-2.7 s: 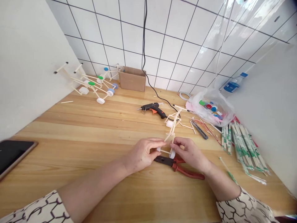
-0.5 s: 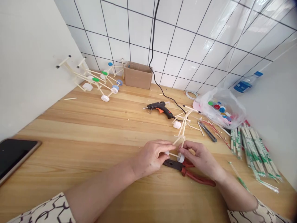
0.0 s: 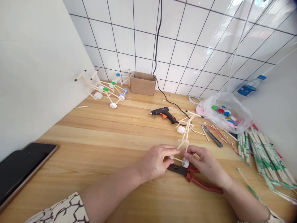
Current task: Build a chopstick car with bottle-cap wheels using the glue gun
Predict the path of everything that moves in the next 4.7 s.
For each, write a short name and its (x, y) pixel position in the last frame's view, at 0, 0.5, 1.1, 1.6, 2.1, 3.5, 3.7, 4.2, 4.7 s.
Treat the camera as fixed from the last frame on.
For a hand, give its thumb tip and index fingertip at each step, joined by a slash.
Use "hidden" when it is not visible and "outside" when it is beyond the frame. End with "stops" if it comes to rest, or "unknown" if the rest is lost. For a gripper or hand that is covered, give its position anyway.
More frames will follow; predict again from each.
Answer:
right hand: (184, 153)/(187, 161) (184, 153)/(188, 162) (184, 154)/(187, 162) (184, 153)/(186, 162) (184, 153)/(186, 162) (184, 153)/(189, 162) (184, 153)/(188, 163) (183, 154)/(186, 163) (193, 148)/(189, 153)

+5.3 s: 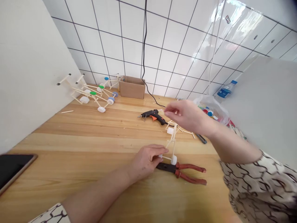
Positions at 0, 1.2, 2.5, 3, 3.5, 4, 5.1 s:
black hot glue gun: (154, 115) hidden (226, 108) (217, 134) (202, 134) (197, 137) (194, 141)

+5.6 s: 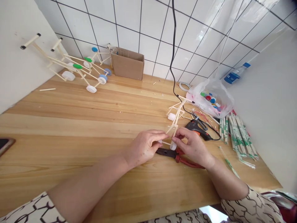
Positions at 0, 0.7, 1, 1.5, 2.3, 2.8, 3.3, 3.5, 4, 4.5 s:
right hand: (173, 139)/(174, 142) (174, 138)/(174, 142) (205, 152)/(201, 146) (175, 137)/(175, 139) (173, 137)/(175, 141) stops

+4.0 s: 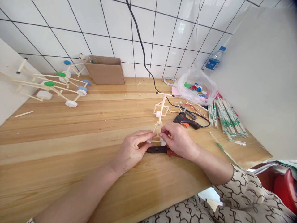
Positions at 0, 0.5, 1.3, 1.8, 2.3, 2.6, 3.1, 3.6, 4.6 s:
black hot glue gun: (185, 120) (185, 120) (185, 120) (185, 120) (185, 120) (182, 120) (193, 110) (201, 117) (176, 145)
right hand: (162, 133)/(164, 137) (162, 134)/(164, 137) (162, 134)/(164, 137) (169, 128)/(169, 132) (194, 121)/(194, 117) (190, 124)/(188, 121) (196, 118)/(197, 114) (199, 129)/(197, 127) (182, 153)/(175, 146)

